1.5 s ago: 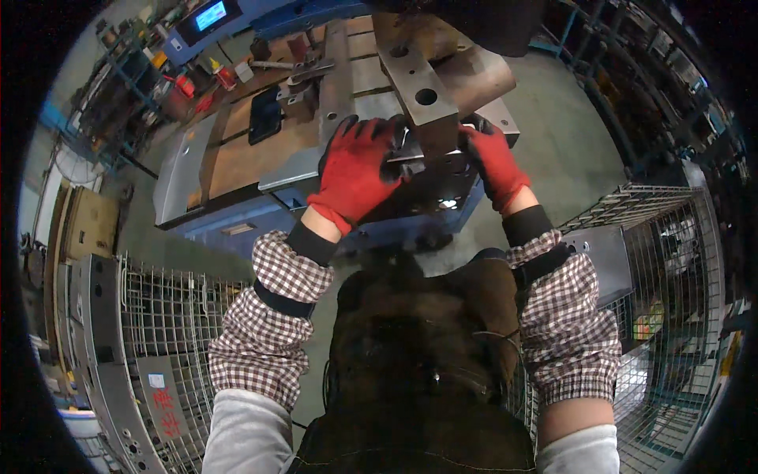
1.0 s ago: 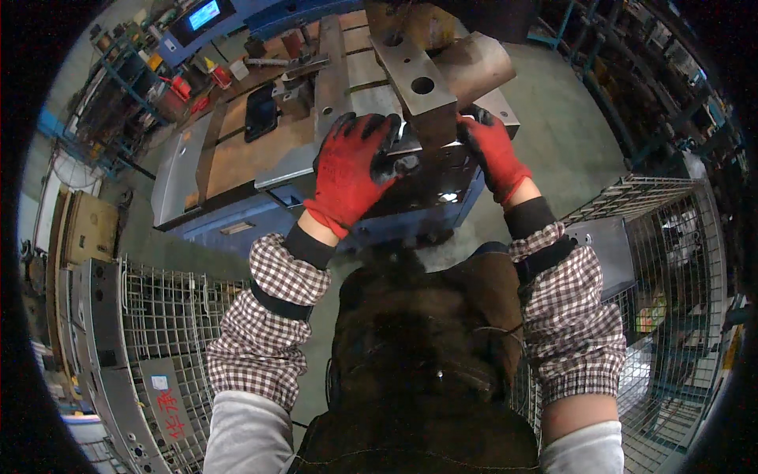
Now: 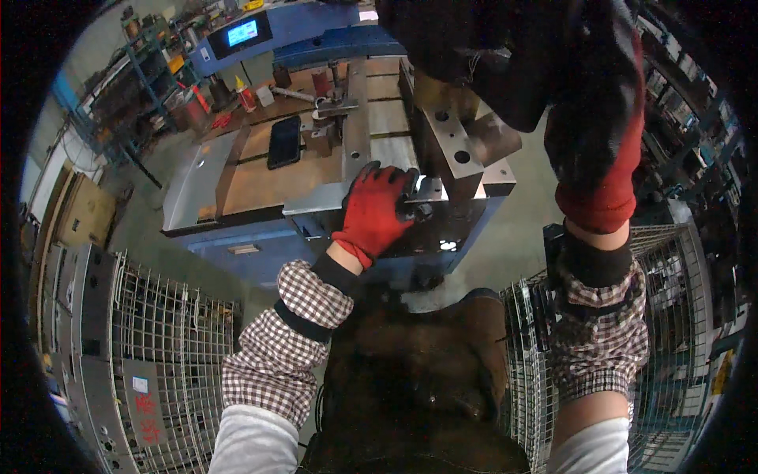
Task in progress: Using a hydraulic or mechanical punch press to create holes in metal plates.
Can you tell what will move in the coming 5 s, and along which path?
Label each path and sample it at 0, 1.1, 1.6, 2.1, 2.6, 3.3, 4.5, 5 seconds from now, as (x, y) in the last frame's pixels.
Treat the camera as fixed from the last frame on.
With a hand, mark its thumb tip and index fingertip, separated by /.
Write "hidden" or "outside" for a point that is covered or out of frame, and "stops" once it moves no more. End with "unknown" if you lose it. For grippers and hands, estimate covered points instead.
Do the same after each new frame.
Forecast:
grey metal plate with holes: (385, 228) (382, 227) (383, 226) (383, 227) (383, 226) (393, 230) (395, 148) (377, 143)
articulated tapping machine head: (447, 95) (442, 89) (441, 86) (442, 79) outside outside stops
left hand: (409, 221)/(402, 175) (414, 216)/(407, 172) (413, 218)/(407, 172) (412, 218)/(408, 172) (411, 216)/(407, 168) (315, 226)/(270, 189) (335, 154)/(314, 119) (424, 195)/(416, 129)
right hand: (629, 58)/outside (533, 46)/(535, 1) (520, 54)/(526, 3) (517, 50)/outside (568, 17)/outside (467, 248)/(468, 237) (461, 119)/(460, 131) outside

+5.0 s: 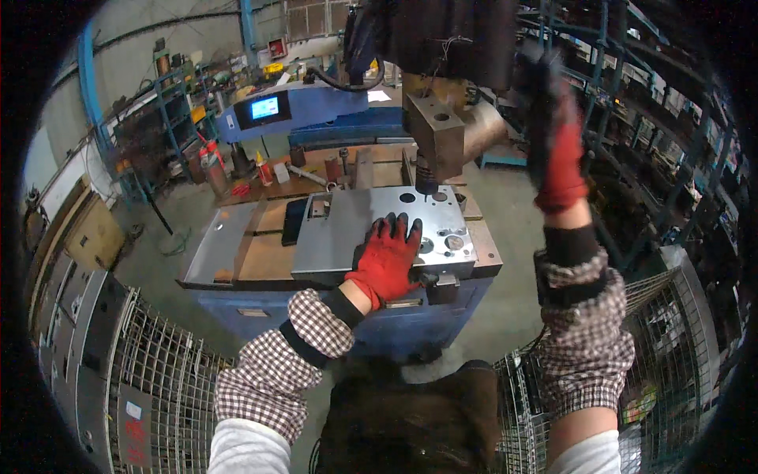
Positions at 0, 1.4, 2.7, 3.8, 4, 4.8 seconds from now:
grey metal plate with holes: (379, 233) (390, 234) (385, 236) (385, 235) (386, 235) (401, 235)
articulated tapping machine head: (434, 95) (471, 134) (463, 145) (461, 149) (461, 153) (491, 157)
left hand: (418, 279)/(413, 222) (444, 277)/(443, 215) (438, 277)/(431, 219) (440, 280)/(434, 217) (441, 279)/(435, 217) (447, 282)/(448, 218)
right hand: (549, 92)/(537, 64) (494, 86)/(494, 43) (517, 70)/(488, 52) (517, 98)/(507, 67) (499, 102)/(498, 67) (534, 113)/(539, 63)

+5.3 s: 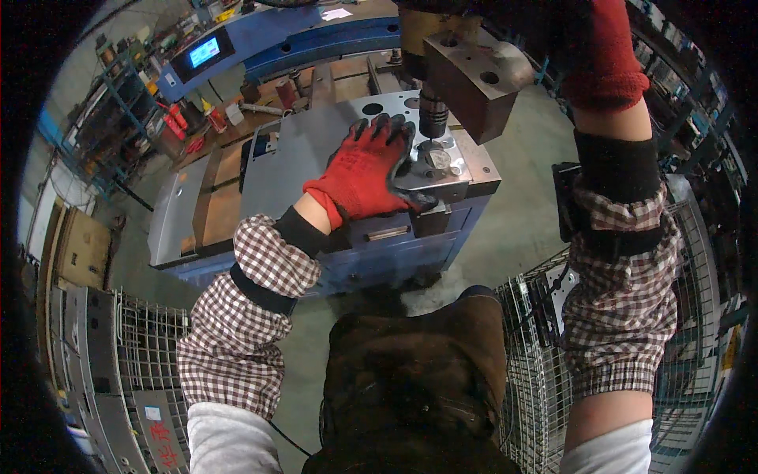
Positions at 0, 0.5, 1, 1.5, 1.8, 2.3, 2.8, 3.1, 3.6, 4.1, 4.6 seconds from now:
right hand: outside outside outside (521, 70)/(517, 72) (460, 125)/(452, 119) (460, 123)/(453, 121) (456, 124)/(452, 122) stops

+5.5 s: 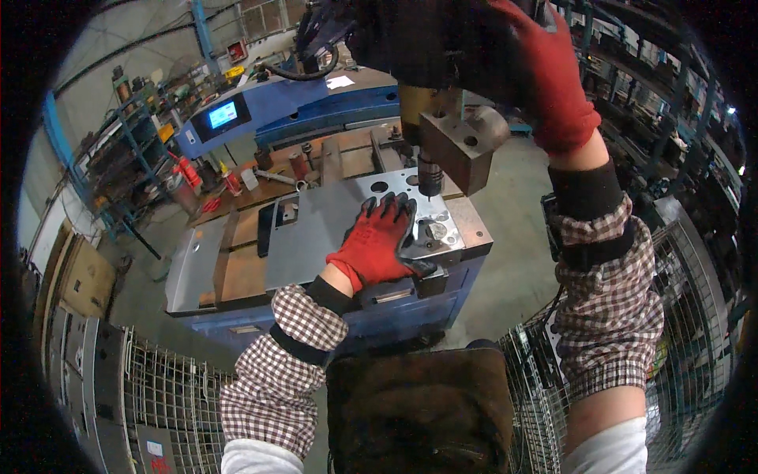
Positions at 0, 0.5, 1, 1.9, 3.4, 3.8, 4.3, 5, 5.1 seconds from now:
articulated tapping machine head: (429, 104) (413, 103) (430, 142) (427, 162) (435, 160) (433, 170) (430, 177) (436, 158) (436, 158)
right hand: (476, 24)/outside (449, 34)/(418, 9) (494, 67)/(468, 16) (520, 74)/(499, 36) (479, 101)/(493, 15) (482, 104)/(498, 27) (578, 118)/(570, 66) (443, 235)/(444, 211) (440, 241)/(445, 214)

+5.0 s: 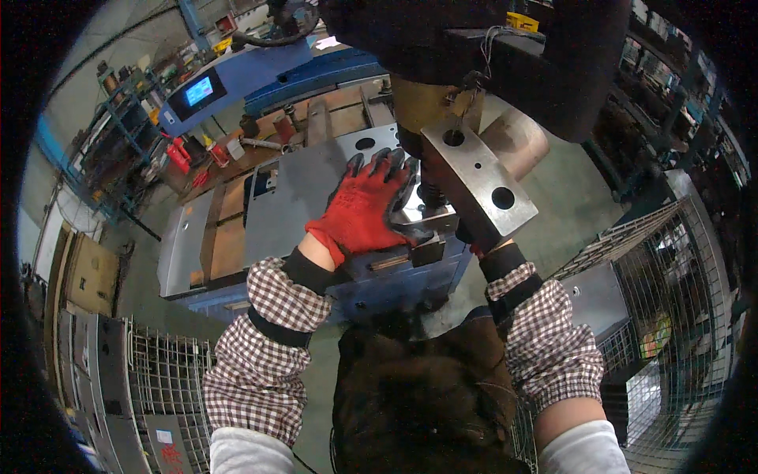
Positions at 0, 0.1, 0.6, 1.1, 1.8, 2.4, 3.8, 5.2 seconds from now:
grey metal plate with holes: (346, 196) (347, 195) (346, 195) (346, 193) (345, 194) (345, 194) (344, 195) (305, 216)
articulated tapping machine head: (436, 104) (436, 104) (436, 104) (436, 104) (436, 104) (434, 104) (434, 87) outside
left hand: (410, 243)/(406, 167) (413, 245)/(407, 167) (411, 243)/(404, 162) (409, 242)/(402, 164) (408, 242)/(400, 166) (407, 240)/(403, 165) (407, 241)/(403, 166) (250, 310)/(233, 277)
right hand: (448, 195)/(449, 168) (445, 201)/(450, 172) (436, 200)/(441, 170) (436, 199)/(441, 170) (444, 203)/(450, 169) (608, 83)/(607, 26) (564, 44)/outside (437, 179)/(416, 168)

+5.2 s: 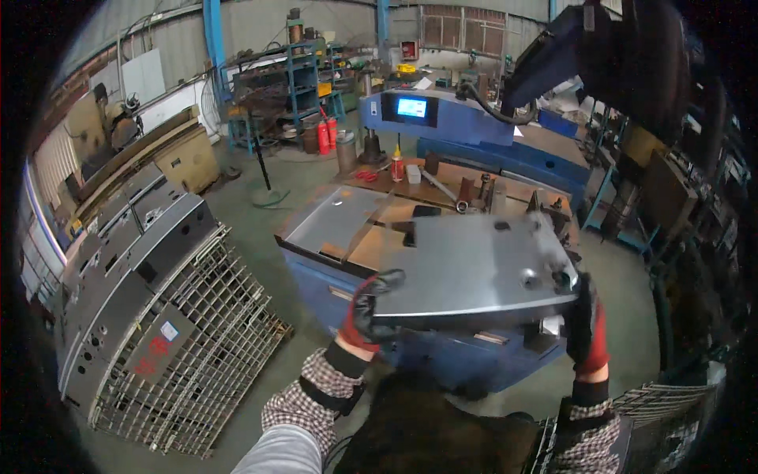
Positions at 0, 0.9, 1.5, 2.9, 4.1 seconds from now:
grey metal plate with holes: (476, 268) (330, 198) (332, 200) (342, 211) (362, 223)
left hand: (380, 310)/(379, 275) (301, 222)/(309, 213) (300, 226)/(306, 219) (316, 232)/(327, 240) (346, 244)/(350, 256)
right hand: (579, 294)/(565, 278) (621, 397)/(610, 381) (606, 392)/(595, 377) (594, 409)/(590, 397) (597, 457)/(590, 446)

